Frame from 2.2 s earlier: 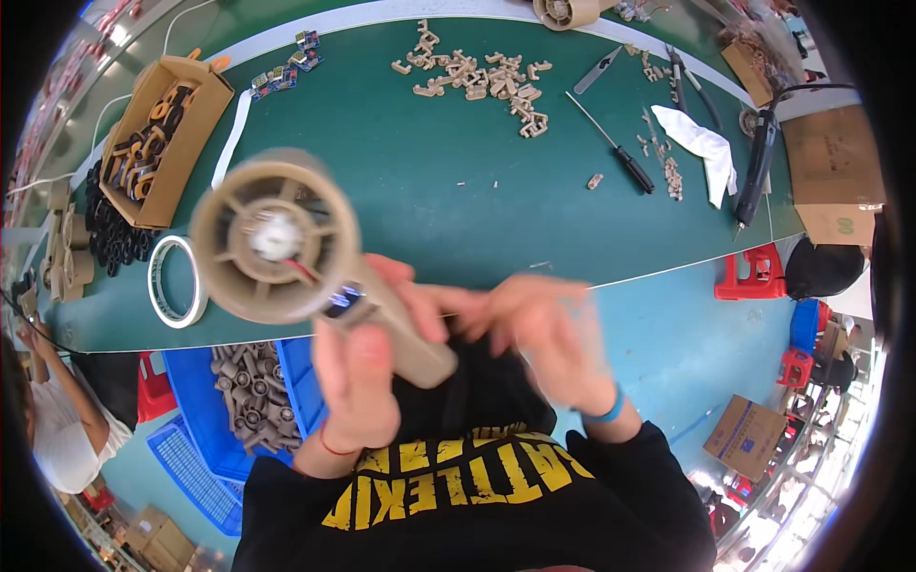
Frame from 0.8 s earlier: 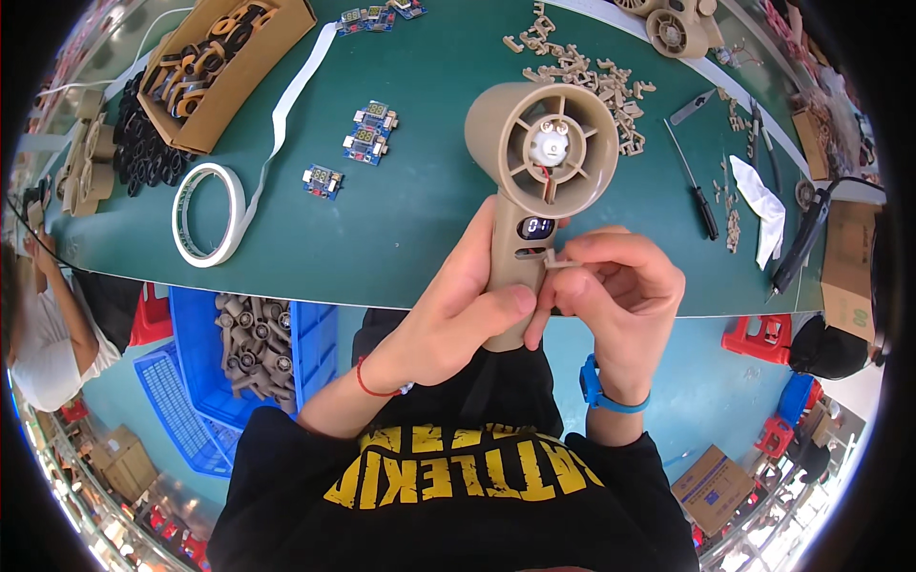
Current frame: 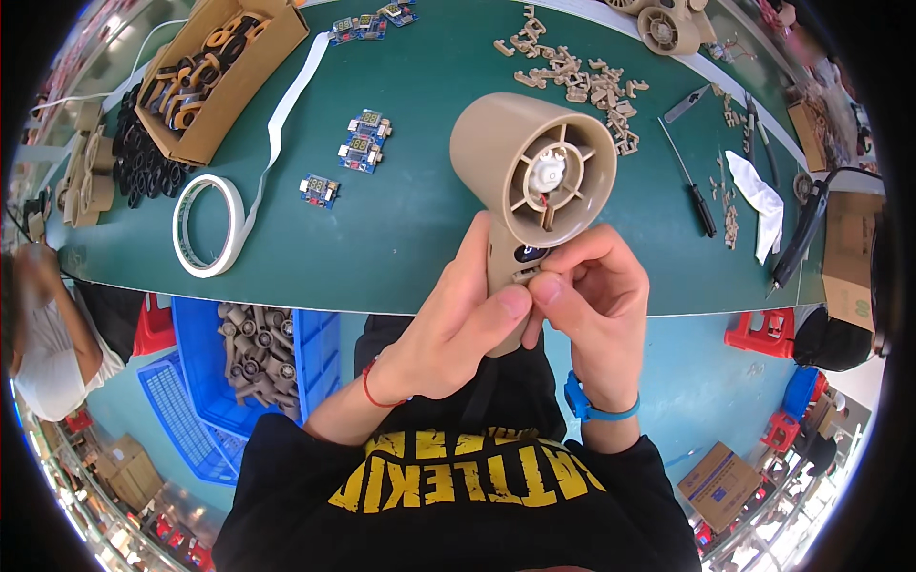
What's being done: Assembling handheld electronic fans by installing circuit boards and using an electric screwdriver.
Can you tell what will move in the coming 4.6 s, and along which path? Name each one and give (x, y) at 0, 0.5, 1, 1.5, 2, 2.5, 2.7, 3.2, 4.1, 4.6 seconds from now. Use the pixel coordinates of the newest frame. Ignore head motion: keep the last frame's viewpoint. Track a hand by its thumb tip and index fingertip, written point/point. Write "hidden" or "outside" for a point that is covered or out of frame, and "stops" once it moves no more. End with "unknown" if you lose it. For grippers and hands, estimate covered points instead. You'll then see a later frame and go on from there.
left hand: (525, 291)/(536, 218) (527, 313)/(534, 228) (530, 308)/(523, 223) (522, 295)/(539, 225) (513, 275)/(535, 214) (516, 271)/(532, 216) (526, 274)/(535, 214) (512, 265)/(538, 223) (508, 263)/(538, 219) (536, 274)/(538, 211)
right hand: (531, 286)/(546, 266) (541, 302)/(561, 255) (535, 294)/(550, 263) (548, 296)/(551, 268) (549, 290)/(547, 270) stops

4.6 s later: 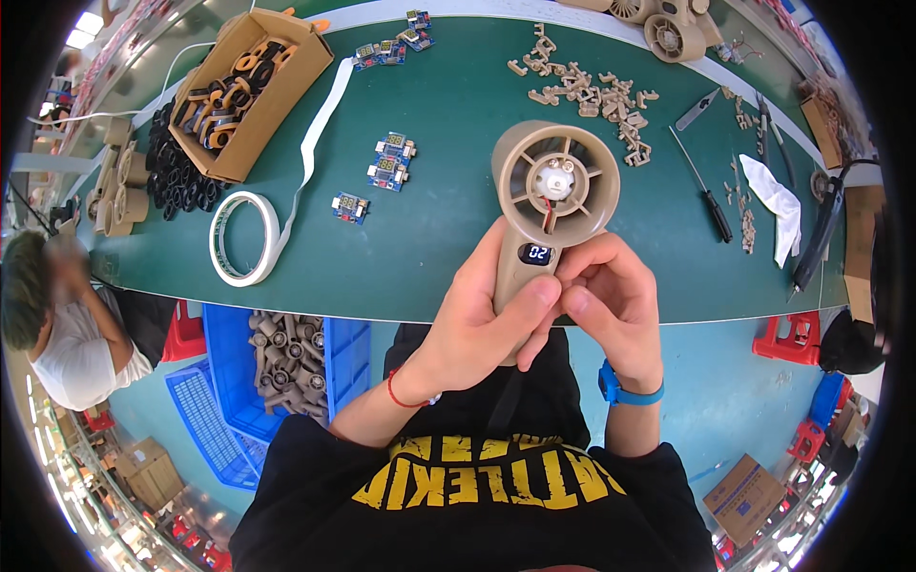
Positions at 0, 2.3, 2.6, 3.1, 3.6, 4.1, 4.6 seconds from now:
beige handheld fan: (538, 240) (490, 406) (499, 395) (494, 355) (497, 378) (493, 374) (469, 372)
black electric screwdriver: (819, 236) (786, 194) (779, 200) (765, 330) (721, 400) (659, 423) (651, 370)
left hand: (552, 283)/(554, 224) (517, 434)/(518, 420) (529, 423)/(520, 414) (553, 353)/(566, 315) (556, 373)/(557, 354) (544, 385)/(542, 359) (511, 382)/(500, 355)
right hand: (564, 298)/(560, 276) (734, 166)/(746, 102) (723, 166)/(735, 115) (847, 309)/(857, 232) (814, 384)/(844, 288) (749, 420)/(799, 331) (759, 410)/(761, 383)

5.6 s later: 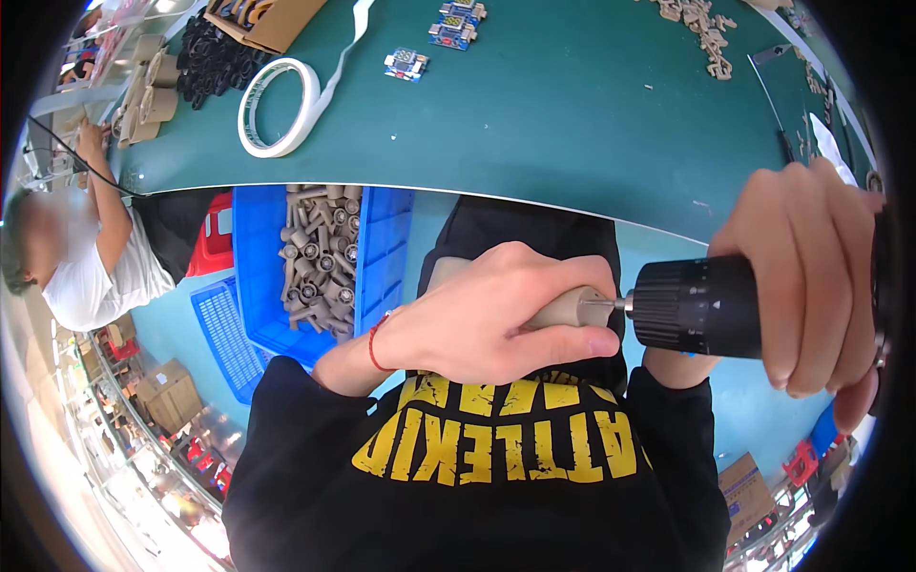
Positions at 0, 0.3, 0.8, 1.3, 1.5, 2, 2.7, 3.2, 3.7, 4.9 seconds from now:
beige handheld fan: (551, 306) (560, 314) (542, 284) (462, 297) (510, 289) (569, 296) (524, 240) (538, 259) (575, 283) (571, 260)
black electric screwdriver: (751, 306) (748, 317) (773, 265) (803, 214) (802, 211) (801, 129) (826, 215) (819, 300) (820, 353) (837, 340)
left hand: (606, 351)/(597, 316) (614, 354)/(606, 325) (596, 321)/(583, 287) (470, 188)/(510, 262) (545, 181)/(565, 257) (615, 356)/(596, 323) (601, 252)/(598, 184) (623, 283)/(638, 247) (626, 319)/(623, 271) (623, 296)/(604, 270)
right hand: (836, 429)/(832, 376) (845, 414)/(832, 376) (836, 345)/(875, 258) unknown

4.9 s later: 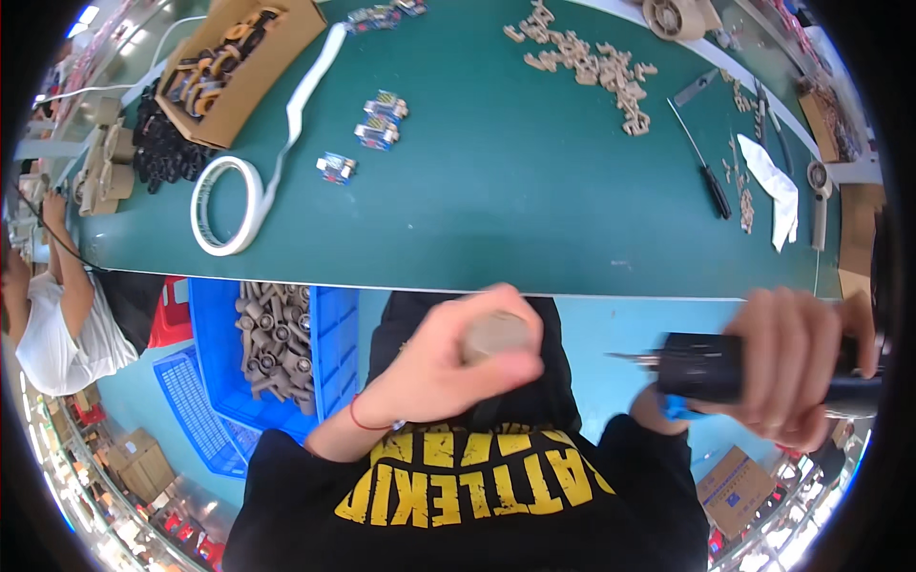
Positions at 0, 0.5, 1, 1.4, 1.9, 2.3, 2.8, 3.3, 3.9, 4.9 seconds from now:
beige handheld fan: (494, 340) (389, 238) (505, 195) (550, 78) (472, 89) (436, 100) (646, 132) (810, 327) (825, 251) hidden
black electric screwdriver: (759, 372) (828, 183) (822, 195) (818, 205) (812, 217) stops
left hand: (542, 367)/(526, 343) (310, 275)/(260, 214) (553, 368)/(549, 379) (454, 207)/(445, 147) (441, 212)/(437, 171) (426, 219)/(420, 174) (393, 207)/(383, 166) (376, 212)/(373, 173) (383, 213)/(388, 191) (432, 238)/(443, 231)
right hand: (802, 440)/(843, 379) (808, 191)/(833, 196) (593, 220)/(442, 209) (540, 87)/(496, 63) (473, 110)/(439, 80) (432, 126)/(407, 96) (703, 160)/(641, 113) (813, 342)/(809, 309) (834, 251)/(824, 244) (849, 148)/(846, 140)

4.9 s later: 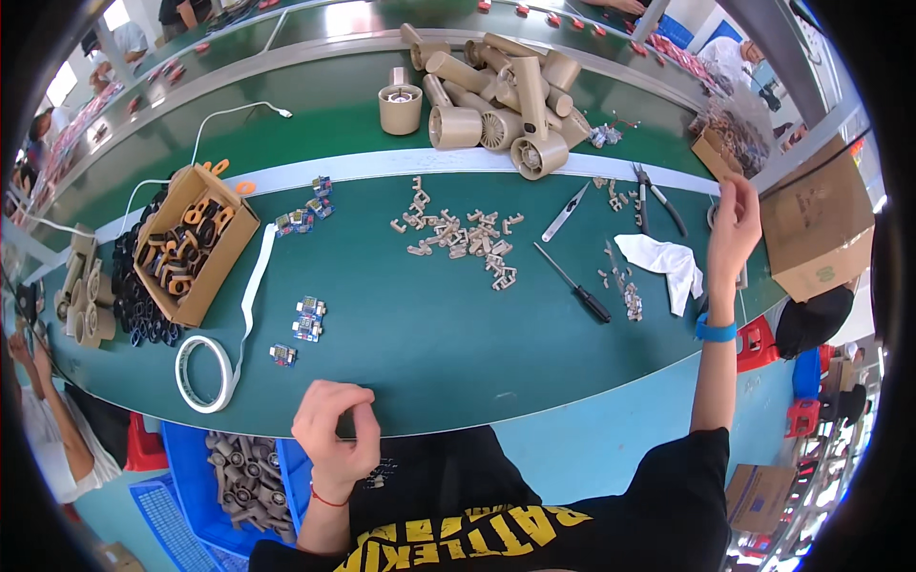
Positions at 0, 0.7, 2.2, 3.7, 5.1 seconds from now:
black electric screwdriver: (706, 265) (706, 265) (695, 337) (578, 434) (559, 412)
beige handheld fan: hidden (606, 103) (419, 491) (447, 477) (445, 459)
left hand: (358, 400)/(363, 395) (373, 435)/(371, 418) (456, 523)/(456, 473) (482, 499)/(467, 464) (485, 481)/(477, 438)
right hand: (727, 184)/(724, 177) (596, 107)/(603, 93) (740, 290)/(721, 232) (697, 323)/(658, 308) (691, 350)/(666, 328)

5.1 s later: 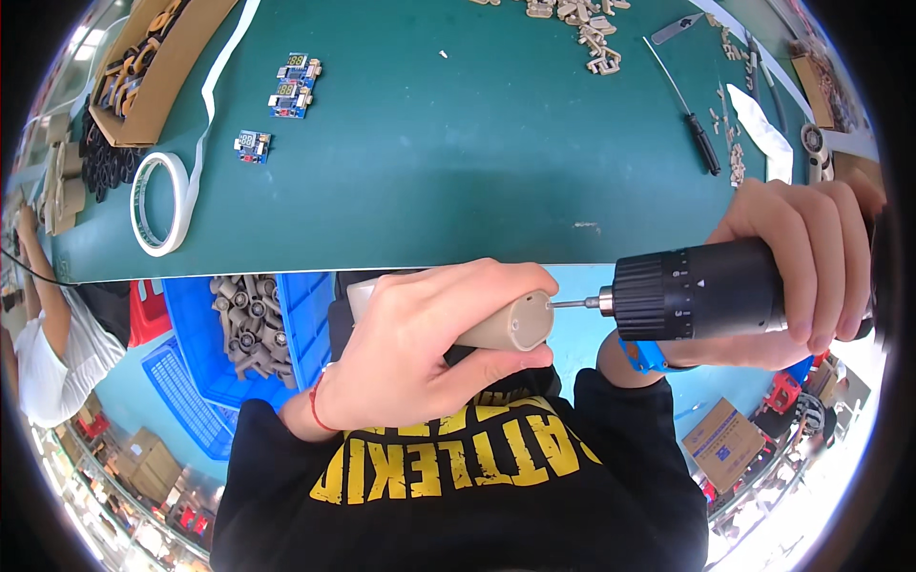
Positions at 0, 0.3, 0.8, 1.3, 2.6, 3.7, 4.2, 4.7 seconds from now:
black electric screwdriver: (730, 290) (722, 303) (745, 280) (728, 305) (780, 262) (748, 162) stops
beige handheld fan: (487, 317) (483, 319) (492, 308) (489, 328) (460, 310) (415, 154) stops
left hand: (538, 360)/(541, 289) (530, 358)/(536, 297) (543, 349)/(539, 285) (550, 374)/(526, 305) (538, 365)/(516, 261) outside unknown
right hand: (873, 278)/(862, 227) (870, 326)/(859, 287) (874, 267)/(857, 245) (875, 267)/(859, 239) unknown

